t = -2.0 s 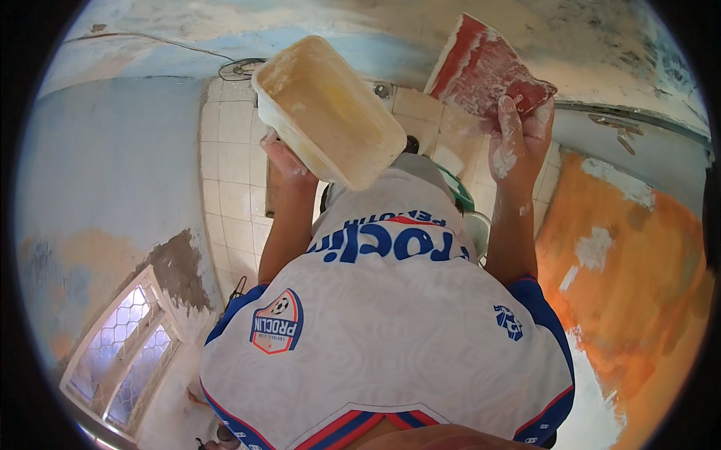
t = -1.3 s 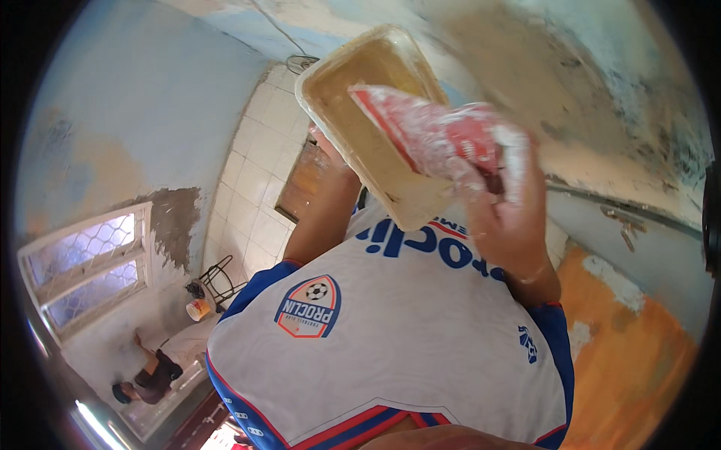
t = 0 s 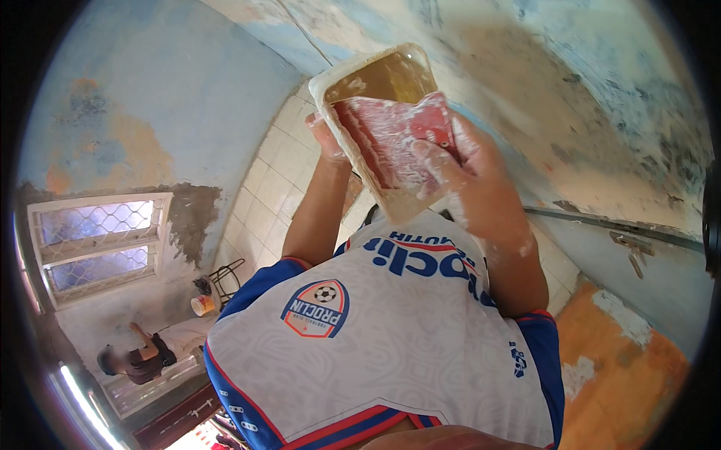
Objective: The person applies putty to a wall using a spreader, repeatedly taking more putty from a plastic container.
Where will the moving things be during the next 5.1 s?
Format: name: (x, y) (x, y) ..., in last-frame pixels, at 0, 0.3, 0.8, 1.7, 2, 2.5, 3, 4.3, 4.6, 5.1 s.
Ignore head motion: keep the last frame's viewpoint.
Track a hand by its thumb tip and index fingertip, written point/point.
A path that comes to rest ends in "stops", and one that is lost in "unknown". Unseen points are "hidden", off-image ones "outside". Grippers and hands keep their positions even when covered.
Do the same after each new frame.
cream plastic putty container: (377, 118) (392, 122) (424, 125) (366, 95) (361, 82) (367, 81) (400, 84) (441, 130) (436, 128) (434, 133)
red putty spreader: (392, 137) (472, 128) (686, 221) (706, 196) (671, 172) (611, 135) (602, 125) (676, 208) (630, 128) hidden
left hand: (315, 109)/(343, 82) (343, 116)/(374, 98) (388, 111)/(412, 102) (339, 74)/(362, 73) (335, 68)/(359, 66) (342, 71)/(365, 69) (372, 77)/(395, 78) (405, 121)/(433, 110) (400, 125)/(428, 113) (402, 128)/(427, 118)
right hand: (421, 144)/(413, 120) (499, 136)/(491, 112) (678, 239)/(687, 231) (688, 182)/(696, 188) (659, 175)/(668, 172) (603, 149)/(622, 139) (590, 150)/(597, 143) (665, 209)/(676, 205) (603, 136)/(622, 122) (675, 165)/(699, 167)

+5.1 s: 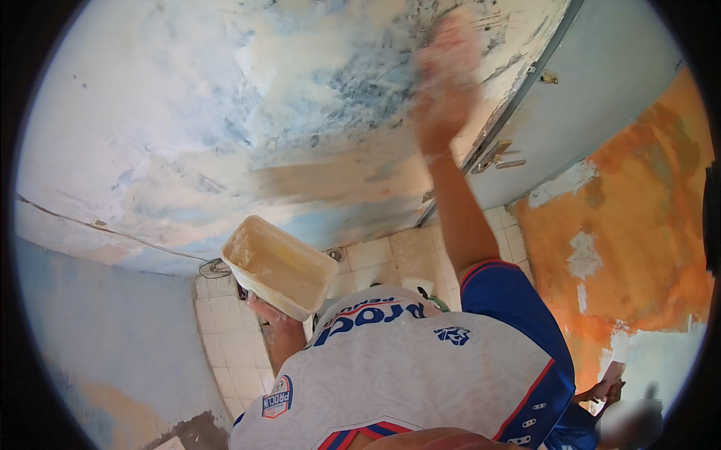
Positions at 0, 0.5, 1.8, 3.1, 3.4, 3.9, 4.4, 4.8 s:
cream plastic putty container: (278, 267) (249, 269) (209, 274) (267, 247) (282, 255) (290, 251) stops
red putty spreader: (451, 47) (501, 45) (419, 91) (359, 150) (490, 123) (414, 152) (368, 171) (387, 138)
left hand: (257, 283)/(266, 262) (226, 287)/(235, 266) (186, 282)/(197, 268) (236, 262)/(253, 242) (250, 270)/(263, 249) (254, 265)/(268, 245) stops
right hand: (423, 91)/(438, 63) (481, 65)/(489, 54) (404, 121)/(412, 114) (364, 176)/(358, 159) (479, 120)/(485, 105) (415, 176)/(412, 162) (380, 198)/(376, 179) (389, 167)/(384, 148)

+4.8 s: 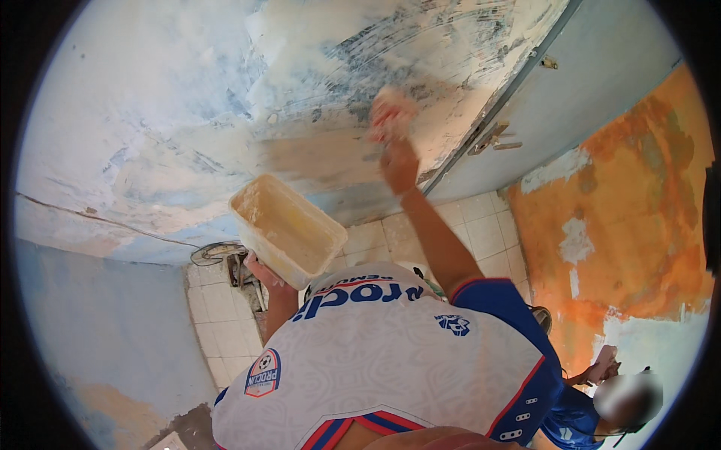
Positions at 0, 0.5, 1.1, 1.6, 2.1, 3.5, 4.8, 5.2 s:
cream plastic putty container: (287, 228) (293, 224) (281, 232) (282, 236) (283, 239) (212, 327) (205, 329) (224, 331)
red putty spreader: (391, 115) (401, 114) (394, 61) (463, 32) (482, 25) (272, 281) (209, 357) (242, 355)
left hand: (254, 246)/(265, 224) (258, 243)/(272, 222) (249, 251)/(261, 228) (252, 257)/(262, 237) (251, 262)/(262, 239) (190, 339)/(198, 320) (173, 338)/(179, 315) (189, 336)/(200, 316)
right hand: (392, 144)/(388, 124) (396, 147)/(395, 133) (390, 106)/(396, 82) (445, 75)/(460, 56) (463, 64)/(478, 47) (284, 289)/(285, 266) (219, 369)/(214, 352) (252, 371)/(256, 351)

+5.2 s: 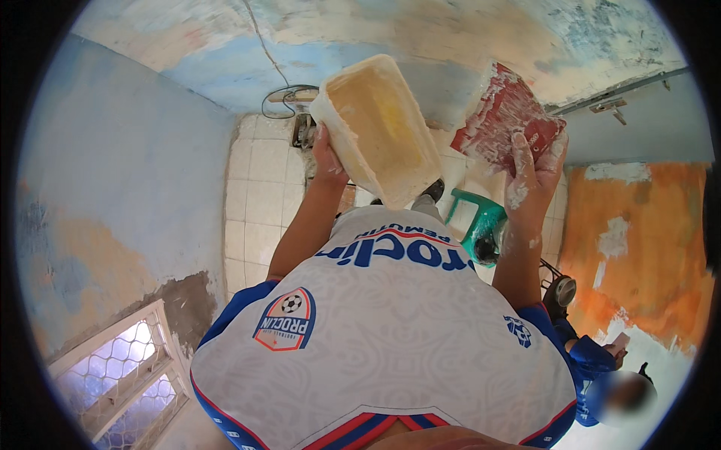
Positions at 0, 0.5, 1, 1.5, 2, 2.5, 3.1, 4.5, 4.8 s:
cream plastic putty container: (376, 130) (325, 131) (334, 131) (335, 121) (337, 114) (350, 108) (374, 101) (323, 71) (309, 66)
red putty spreader: (505, 119) (392, 155) (329, 142) (335, 144) (362, 133) (437, 98) (542, 105) (545, 70) (548, 89)
left hand: (319, 121)/(343, 105) (295, 114)/(324, 93) (278, 126)/(303, 105) (273, 105)/(299, 87) (273, 95)/(298, 78) (306, 101)/(324, 86) (348, 101)/(365, 91) (298, 71)/(315, 66) (285, 63)/(304, 60)
right hand: (519, 137)/(538, 115) (438, 186)/(443, 136) (355, 163)/(340, 120) (361, 157)/(345, 124) (398, 144)/(393, 112) (465, 103)/(463, 78) (551, 114)/(550, 106) (531, 67)/(539, 67) (542, 87)/(549, 89)

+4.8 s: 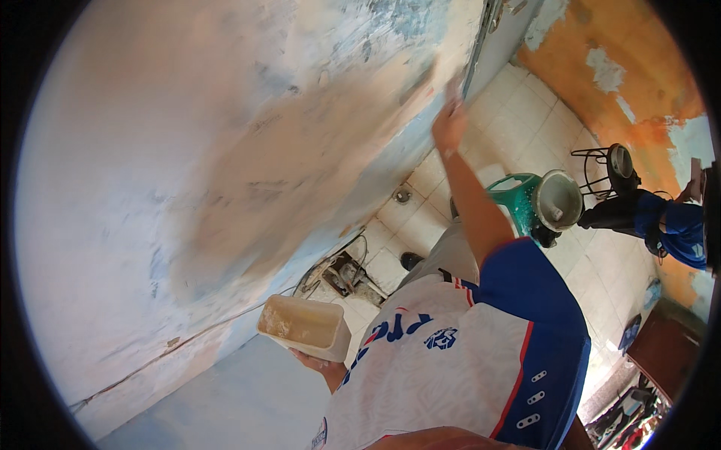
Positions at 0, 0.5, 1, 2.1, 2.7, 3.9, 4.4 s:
cream plastic putty container: (303, 326) (309, 313) (325, 294) (362, 275) (337, 317) (323, 323) (335, 304)
red putty spreader: (454, 92) (473, 81) (469, 88) (444, 97) (399, 149) (495, 44) (467, 69)
left hand: (291, 347)/(294, 325) (296, 335)/(301, 313) (310, 318)/(317, 292) (346, 299)/(353, 273) (324, 341)/(326, 317) (311, 346)/(316, 324) (321, 330)/(321, 307)
right hand: (449, 101)/(454, 88) (466, 91)/(463, 88) (468, 96)/(468, 91) (456, 101)/(452, 99) (401, 147)/(398, 137) (488, 51)/(486, 49) (471, 81)/(467, 77)

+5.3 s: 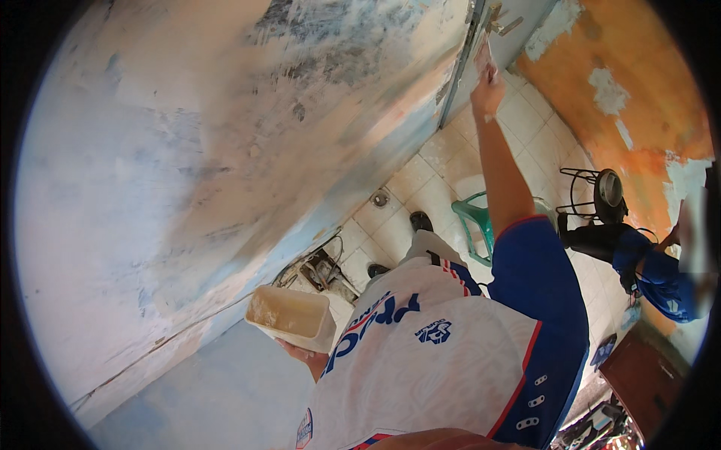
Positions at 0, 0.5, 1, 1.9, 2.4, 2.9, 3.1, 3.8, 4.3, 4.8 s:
cream plastic putty container: (291, 317) (303, 306) (303, 301) (304, 291) (304, 288) (306, 293) (304, 299) (295, 314) (290, 319) (306, 308)
red putty spreader: (484, 56) (453, 77) (476, 48) (476, 54) (476, 62) (469, 68) (452, 76) (425, 74) (469, 70) (420, 118)
left hand: (276, 336)/(280, 314) (286, 325)/(294, 305) unknown
right hand: (481, 70)/(483, 62) (461, 87)/(460, 80) (479, 58)/(480, 49) (481, 62)/(481, 53) (477, 68)/(477, 60) (473, 81)/(473, 71) (448, 87)/(452, 77) (415, 93)/(417, 85) (448, 84)/(449, 80) (423, 131)/(424, 123)

